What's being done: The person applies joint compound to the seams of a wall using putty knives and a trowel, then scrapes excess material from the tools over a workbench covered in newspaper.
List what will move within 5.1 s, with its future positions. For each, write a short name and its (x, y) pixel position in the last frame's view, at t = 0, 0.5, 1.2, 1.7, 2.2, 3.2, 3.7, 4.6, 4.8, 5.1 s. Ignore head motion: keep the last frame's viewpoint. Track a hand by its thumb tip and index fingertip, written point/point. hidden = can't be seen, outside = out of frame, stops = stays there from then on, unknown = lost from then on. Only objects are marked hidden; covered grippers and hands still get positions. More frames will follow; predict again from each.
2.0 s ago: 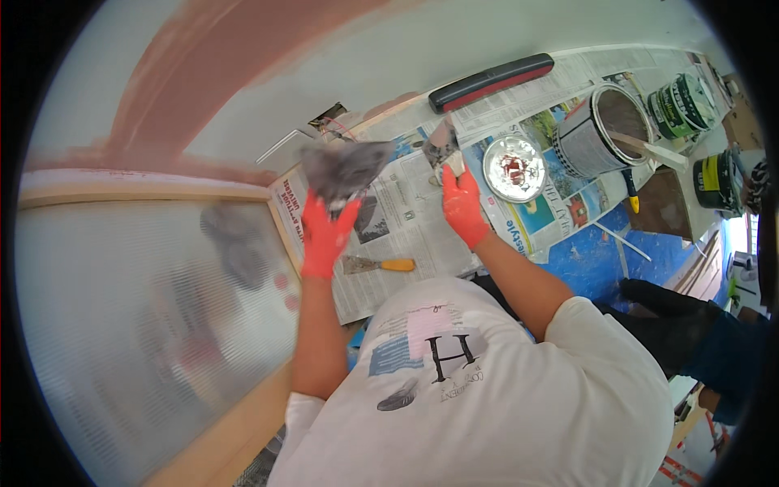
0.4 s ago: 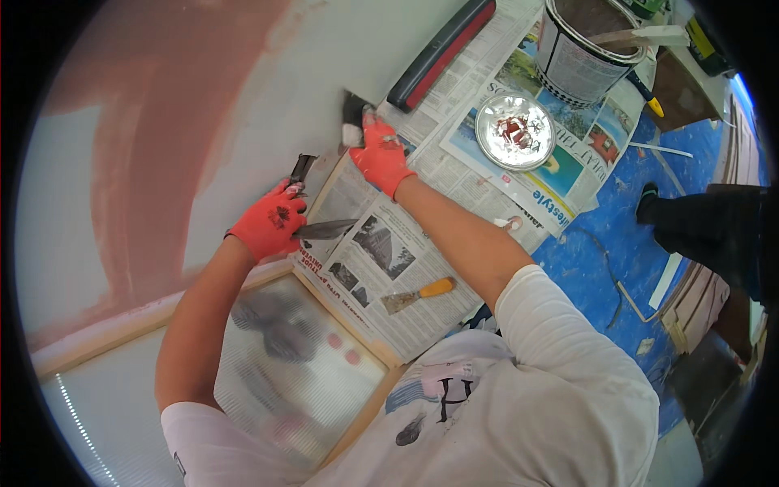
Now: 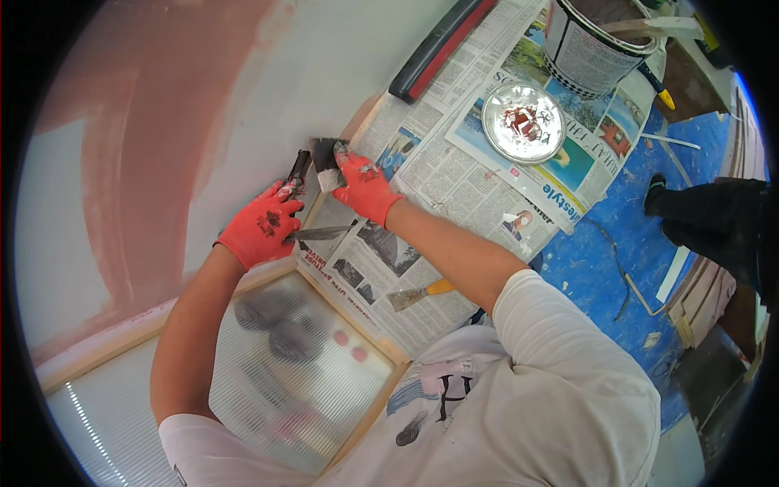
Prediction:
wide putty knife with blue-grey handle: (315, 234) (313, 230) (315, 230) (326, 221) (455, 186) (398, 155) (429, 227) (284, 207) (275, 215) (273, 219)
rectangular scraper with white grip: (327, 162) (373, 122) (334, 153) (379, 169) (621, 160) (570, 171) (487, 204) (394, 167) (356, 189) (347, 191)
bunch of colored electrical wires: (291, 189) (291, 185) (293, 188) (290, 188) (281, 257) (281, 257) (281, 257) (304, 203) (290, 208) (291, 208)
left hand: (289, 243)/(292, 230) (287, 241)/(288, 226) (291, 246)/(292, 228) (306, 238)/(303, 221) (432, 257)/(444, 229) (441, 205)/(434, 188) (428, 255)/(419, 218) (295, 208)/(305, 200) (287, 224)/(297, 221) (289, 230)/(296, 230)
right hand: (334, 192)/(340, 153) (370, 151)/(379, 120) (338, 174)/(344, 145) (380, 192)/(382, 170) (600, 223)/(602, 191) (589, 204)/(585, 168) (517, 255)/(505, 199) (400, 162)/(392, 159) (357, 181)/(354, 173) (341, 194)/(344, 189)

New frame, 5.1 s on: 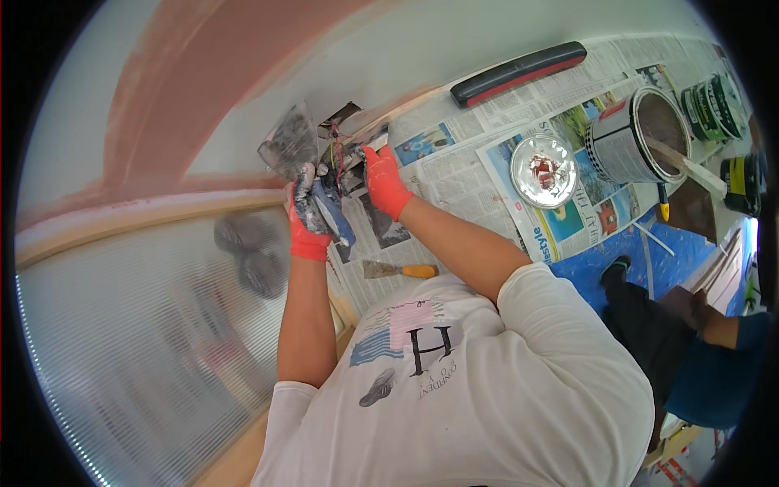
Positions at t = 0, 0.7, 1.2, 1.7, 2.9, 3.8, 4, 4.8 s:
wide putty knife with blue-grey handle: (296, 151) (290, 152) (284, 157) (314, 172) (306, 266) (351, 275) (351, 276) (358, 275)
rectangular scraper with white grip: (365, 152) (360, 130) (357, 134) (452, 180) (461, 238) stops
narrow putty knife with yellow handle: (400, 270) (400, 270) (400, 270) (400, 270) (400, 270) (452, 139) (402, 135) (373, 114)
left hand: (307, 167)/(313, 170) (300, 167)/(312, 172) (295, 173)/(308, 173) (321, 190)/(335, 194) (316, 280)/(341, 283) (375, 292)/(365, 275) (373, 285)/(366, 274) (384, 285)/(376, 279)
right hand: (361, 153)/(364, 149) (352, 131)/(352, 132) (348, 139)/(347, 129) (464, 199)/(461, 178) (463, 231)/(464, 208) (458, 154)/(453, 136) (410, 143)/(414, 135) (375, 123)/(389, 120)

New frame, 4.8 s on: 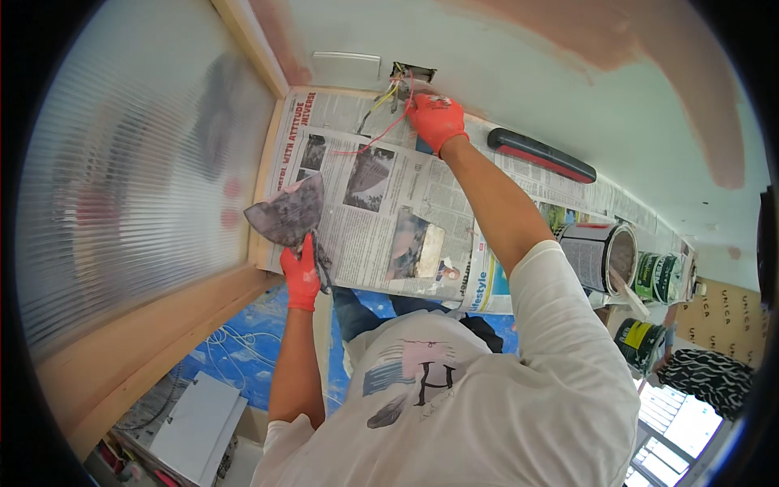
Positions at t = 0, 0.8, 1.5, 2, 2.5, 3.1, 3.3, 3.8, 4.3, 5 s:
wide putty knife with blue-grey handle: (292, 219) (293, 217) (386, 222) (381, 243) (376, 219) (416, 263) (422, 283) (413, 289) (368, 227) (319, 225)
narrow putty knife with yellow handle: (416, 95) (464, 124) (479, 169) (531, 150) (487, 223) (456, 240) (467, 227) (461, 252) (432, 234) (458, 140)
long black and red case: (543, 155) (543, 155) (543, 155) (589, 176) (578, 169) stops
left hand: (313, 245)/(306, 234) (308, 238)/(307, 233) (372, 254)/(371, 256) (374, 268)/(378, 279) (374, 271)/(374, 241) (391, 312)/(409, 292) (400, 327)/(405, 309) (383, 318)/(387, 317) (382, 270)/(377, 250) (330, 258)/(329, 248)
right hand: (412, 102)/(421, 110) (462, 130)/(471, 137) (480, 189)/(485, 155) (543, 160)/(534, 143) (497, 244)/(492, 222) (462, 249)/(458, 236) (476, 243)/(470, 216) (502, 260)/(472, 250) (457, 265)/(437, 238) (476, 156)/(467, 138)

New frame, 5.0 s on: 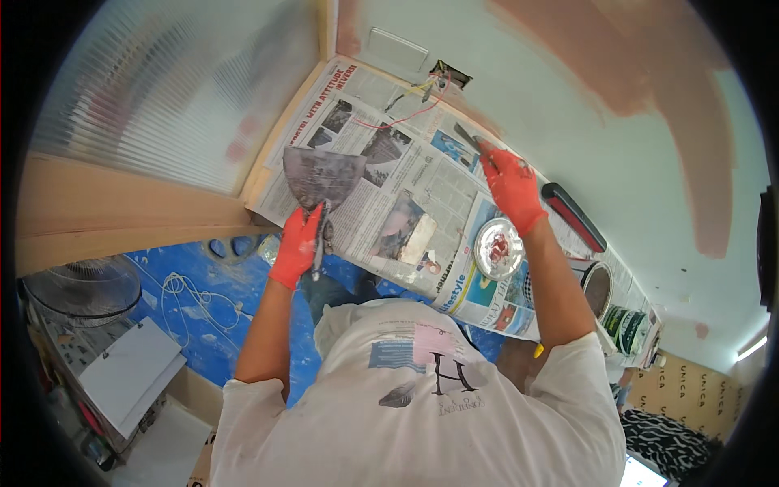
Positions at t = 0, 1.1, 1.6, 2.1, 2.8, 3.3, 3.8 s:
wide putty knife with blue-grey handle: (323, 183) (341, 178) stops
narrow putty knife with yellow handle: (475, 142) (485, 169) (452, 110) (454, 81) (450, 88) (462, 99) (458, 93)
bunch of colored electrical wires: (419, 97) (433, 75) (437, 66) (442, 65) stops
left hand: (323, 217)/(324, 209) (435, 78)/(421, 89) (446, 55)/(425, 67) (445, 54)/(438, 65) (432, 58)/(430, 63) stops
right hand: (486, 161)/(483, 143) (501, 201)/(504, 183) (468, 123)/(468, 110) (470, 91)/(465, 81) (462, 81)/(461, 78) (474, 99)/(478, 91) (474, 89)/(474, 84)

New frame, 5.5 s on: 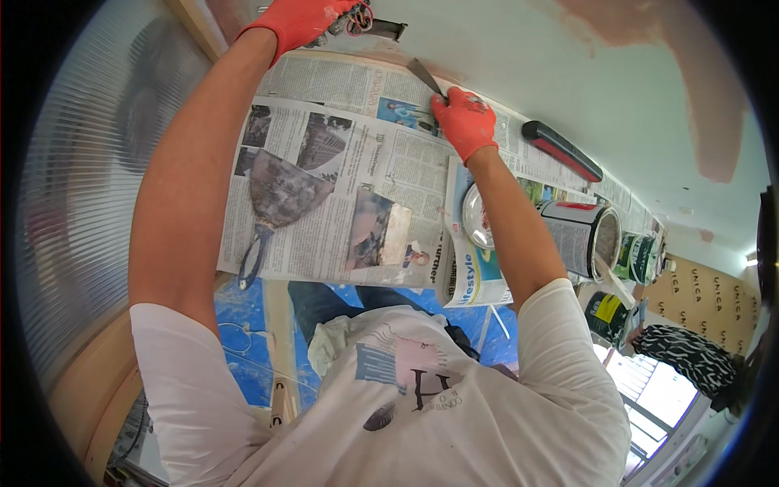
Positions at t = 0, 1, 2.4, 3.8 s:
narrow putty knife with yellow handle: (432, 83) (371, 63) (393, 68) (488, 118)
left hand: (338, 14)/(342, 12) (336, 15)/(342, 9) (349, 8)/(345, 10) (353, 30)/(326, 39)
right hand: (439, 99)/(452, 105) (382, 78)/(388, 83) (400, 79)/(408, 86) (492, 136)/(499, 136)

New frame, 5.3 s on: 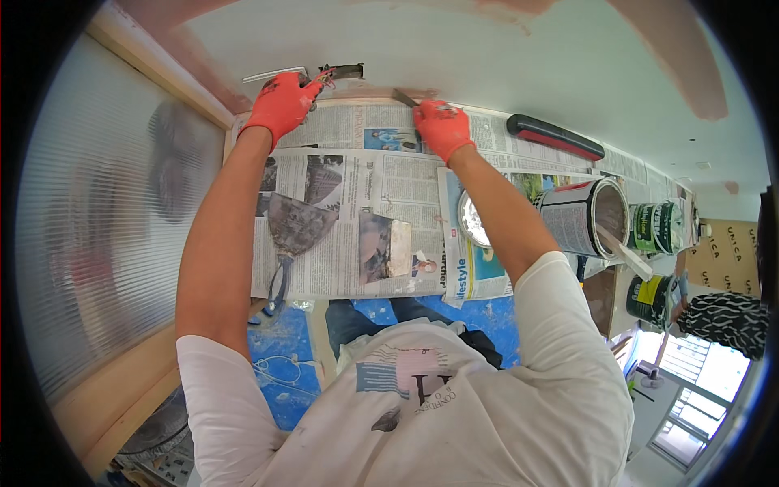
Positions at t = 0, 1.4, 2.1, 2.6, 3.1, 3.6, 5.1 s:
wide putty knife with blue-grey handle: (298, 228) (298, 230) (401, 303) (387, 297) (377, 269) (364, 270) (290, 238)
narrow putty knife with yellow handle: (410, 102) (500, 215) (450, 277) (458, 246) (404, 249) (393, 219) (347, 91)
bunch of colored electrical wires: (323, 80) (315, 108) stops
left hand: (317, 87)/(299, 94) (307, 260)/(271, 244) (351, 344)/(351, 304) (350, 335)/(347, 298) (373, 305)/(354, 280) (356, 309)/(329, 280) (303, 273)/(289, 264)
right hand: (419, 111)/(427, 115) (492, 231)/(498, 203) (463, 285)/(450, 273) (470, 268)/(468, 255) (432, 278)/(416, 256) (405, 242)/(398, 217) (356, 98)/(366, 90)

